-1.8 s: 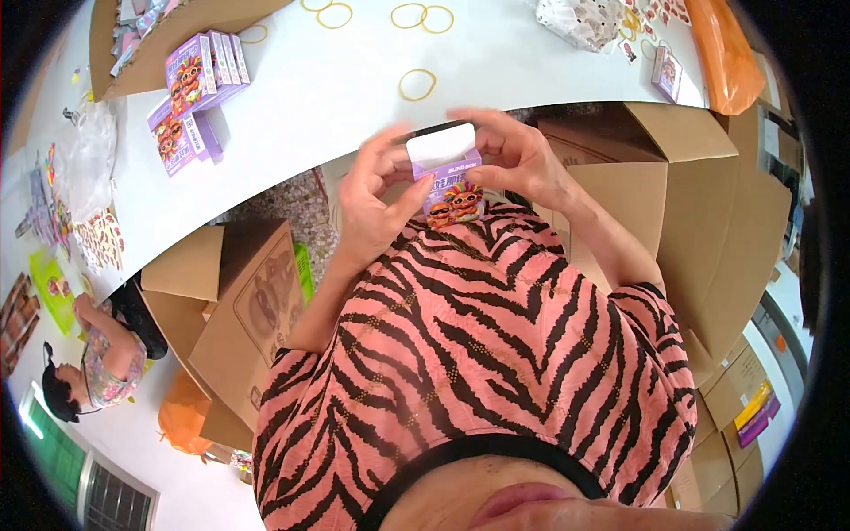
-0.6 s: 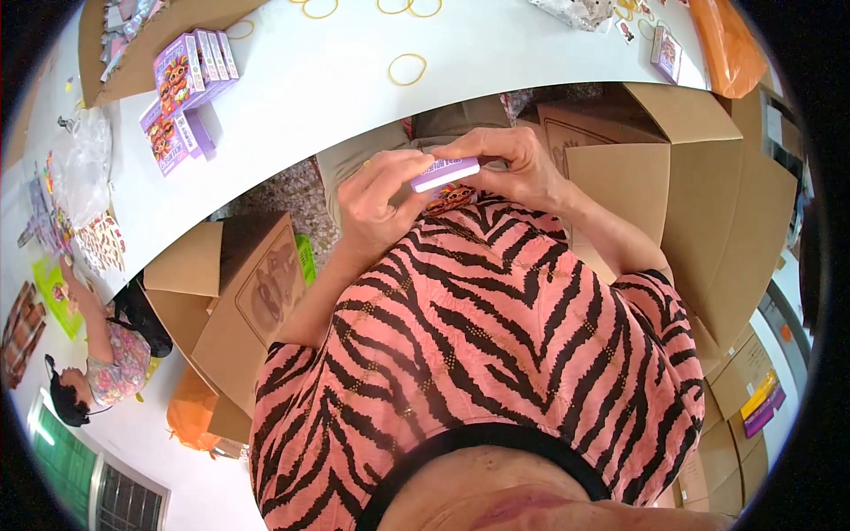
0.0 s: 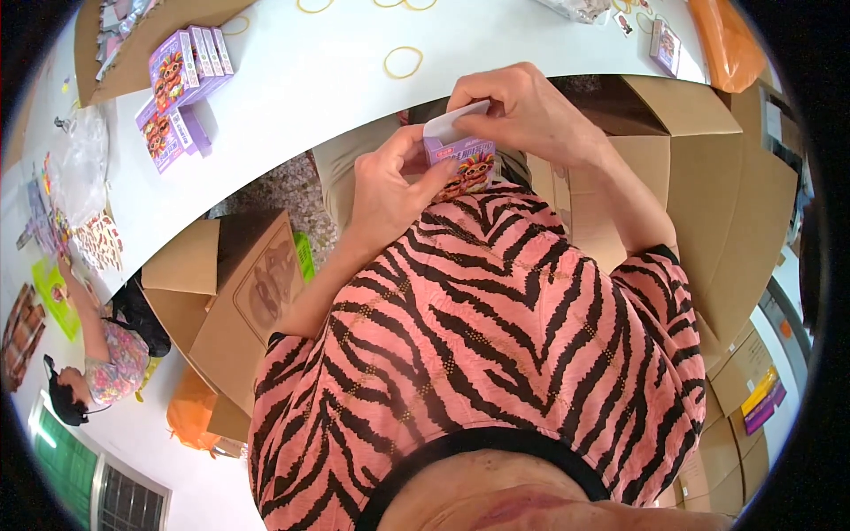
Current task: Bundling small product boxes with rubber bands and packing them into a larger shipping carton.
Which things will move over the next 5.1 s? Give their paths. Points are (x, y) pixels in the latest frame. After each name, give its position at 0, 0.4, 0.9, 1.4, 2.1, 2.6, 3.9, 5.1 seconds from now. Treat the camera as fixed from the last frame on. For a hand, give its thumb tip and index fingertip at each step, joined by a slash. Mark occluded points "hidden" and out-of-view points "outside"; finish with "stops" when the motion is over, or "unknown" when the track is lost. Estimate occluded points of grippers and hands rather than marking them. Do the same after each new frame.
left hand: (452, 163)/(439, 135) (453, 153)/(443, 128) (450, 167)/(441, 135) (443, 164)/(437, 141) (435, 143)/(430, 141) (443, 157)/(438, 139) (438, 150)/(441, 133) (445, 163)/(446, 148)
right hand: (469, 121)/(461, 118) (465, 112)/(463, 106) (479, 143)/(455, 126) (473, 153)/(460, 140) (475, 145)/(460, 136) (492, 148)/(470, 133) (478, 142)/(473, 131) (492, 161)/(479, 138)

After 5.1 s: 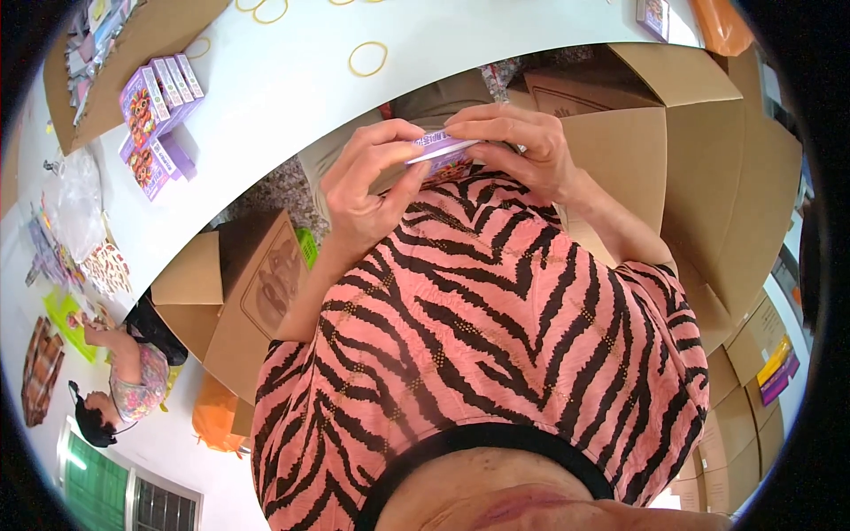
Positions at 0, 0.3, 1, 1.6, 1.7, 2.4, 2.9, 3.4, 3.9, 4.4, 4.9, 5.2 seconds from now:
purple cartoon product box: (442, 155) (436, 155) (439, 159) (431, 147) (425, 142) (129, 117) stops
purple cartoon product box: (145, 166) (145, 166) (145, 166) (145, 166) (145, 166) (145, 166) (145, 166) (143, 152) (166, 202) (304, 145) (314, 80) (326, 22)
left hand: (420, 160)/(417, 146) (423, 158)/(423, 146) (422, 158)/(416, 141) (423, 142)/(412, 116) (416, 141)/(403, 114) (164, 102)/(110, 119) (142, 145)/(111, 172) (179, 134)/(128, 164) (192, 191)/(139, 175) (294, 164)/(278, 59) (288, 81)/(321, 28) (196, 137)/(159, 127)
right hand: (470, 151)/(453, 130) (465, 148)/(449, 131) (453, 159)/(433, 131) (458, 130)/(445, 103) (452, 127)/(439, 103) (334, 87)/(318, 82) (383, 80)/(369, 80) (382, 87)/(367, 87) (351, 76)/(331, 71) (334, 89)/(286, 36) (355, 43)/(334, 15) (358, 2)/outside

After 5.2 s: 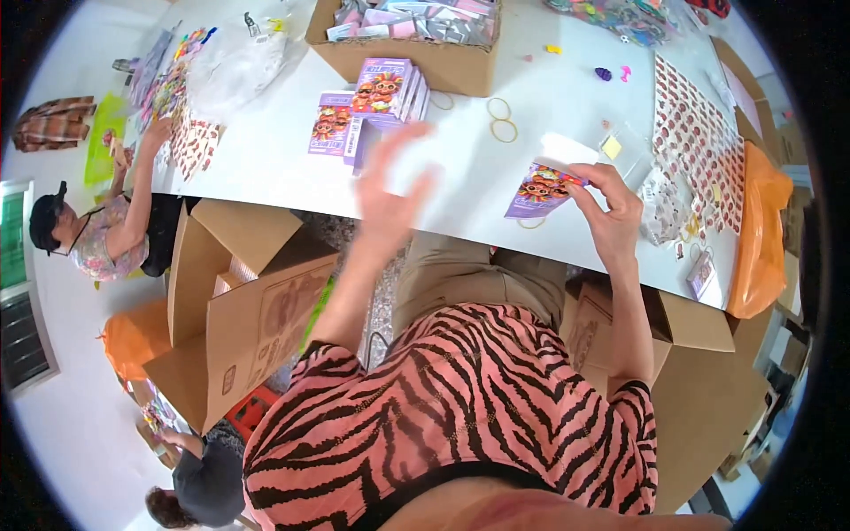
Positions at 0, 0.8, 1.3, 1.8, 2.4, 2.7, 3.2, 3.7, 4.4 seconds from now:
purple cartoon product box: (547, 185) (533, 179) (536, 221) (533, 253) (531, 269) (530, 265) (525, 267) (536, 273) (538, 285)
left hand: (423, 167)/(414, 131) (272, 106)/(255, 97) (534, 246)/(524, 177) (530, 266)/(520, 214) (508, 260)/(512, 245) (524, 263)/(506, 207) (532, 281)/(533, 248) (537, 294)/(542, 264) (536, 303)/(543, 275)
right hand: (568, 187)/(571, 169) (557, 183)/(559, 165) (559, 212)/(562, 194) (550, 246)/(556, 228) (549, 257)/(546, 234) (549, 255)/(548, 236) (549, 265)/(554, 245) (560, 270)/(569, 225) (563, 277)/(545, 262)

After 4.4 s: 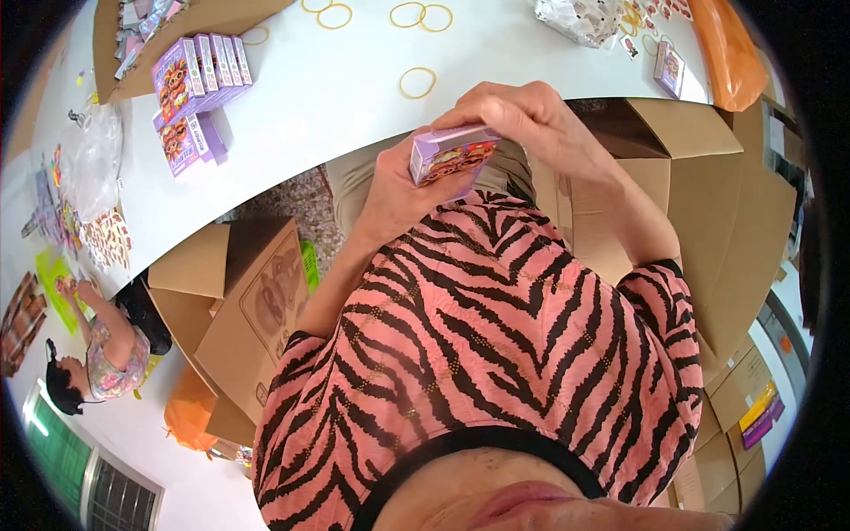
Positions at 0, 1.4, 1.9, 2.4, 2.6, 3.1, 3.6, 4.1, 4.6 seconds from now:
purple cartoon product box: (453, 159) (437, 169) (452, 162) (436, 139) (447, 105) (403, 43) (389, 30) (390, 28) (398, 40)
left hand: (468, 178)/(463, 141) (457, 173)/(454, 150) (441, 152)/(426, 113) (408, 102)/(406, 86) (399, 88)/(410, 72) (393, 69)/(381, 53) (385, 53)/(371, 45) (385, 53)/(369, 39) (392, 61)/(376, 47)
right hand: (473, 137)/(441, 129) (466, 150)/(435, 136) (471, 127)/(452, 115) (476, 120)/(446, 99) (470, 110)/(448, 84) (426, 62)/(427, 45) (424, 39)/(410, 18) outside outside

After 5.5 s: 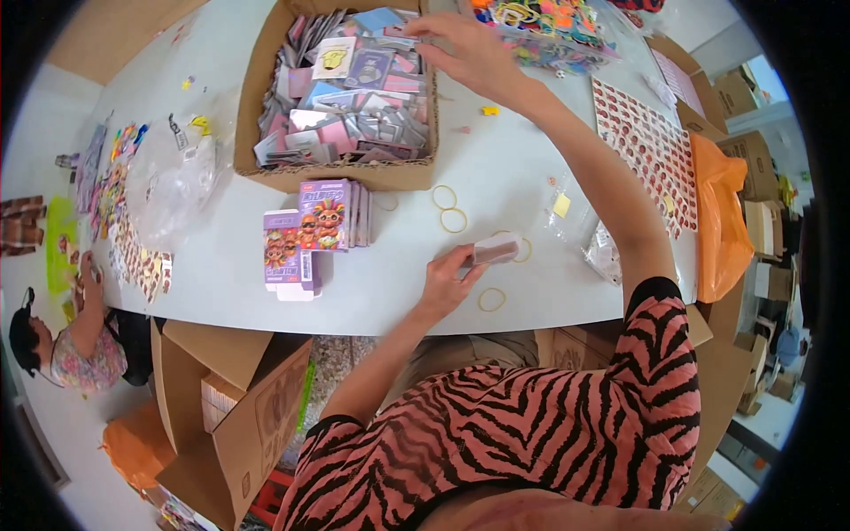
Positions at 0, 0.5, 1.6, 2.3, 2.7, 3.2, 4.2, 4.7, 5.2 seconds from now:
purple cartoon product box: (495, 250) (507, 250) (506, 261) (497, 244) (490, 239) (486, 240) (484, 237) (487, 240) (489, 245)
bunch of pastel mini notebooks: hidden hidden hidden outside (541, 89) (471, 161) (483, 166) stops
pale blue cartoon mini notebook: hidden hidden hidden outside (520, 119) (484, 177) (487, 182) (528, 166) (511, 239)
right hand: (431, 46)/(418, 28) (353, 64)/(336, 35) (323, 33)/(315, 32) outside (539, 119)/(532, 107) (491, 168)/(481, 158) (496, 191)/(482, 167) (534, 172)/(530, 170) (520, 244)/(517, 232)

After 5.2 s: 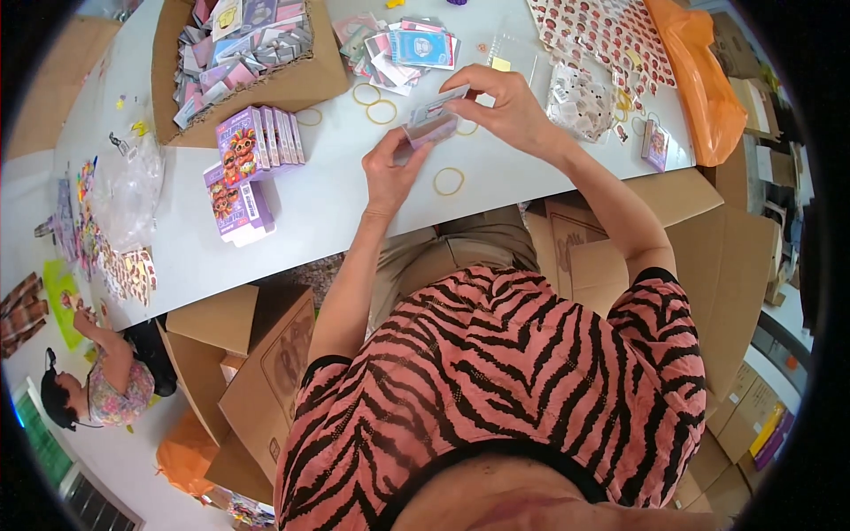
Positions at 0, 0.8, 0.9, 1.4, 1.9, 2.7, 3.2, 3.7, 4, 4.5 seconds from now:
pale blue cartoon mini notebook: (437, 105) (423, 110) (427, 114) (427, 120) hidden hidden hidden hidden hidden hidden
small yellow trinket: (394, 3) (394, 3) (394, 3) (394, 3) (394, 3) (395, 7) hidden hidden hidden (431, 121)
right hand: (449, 107)/(441, 96) (451, 94)/(431, 81) (456, 94)/(438, 85) (462, 110)/(438, 90) (473, 53)/(463, 34) (393, 12)/(393, 7) outside outside (455, 32)/(447, 17) (444, 120)/(429, 110)

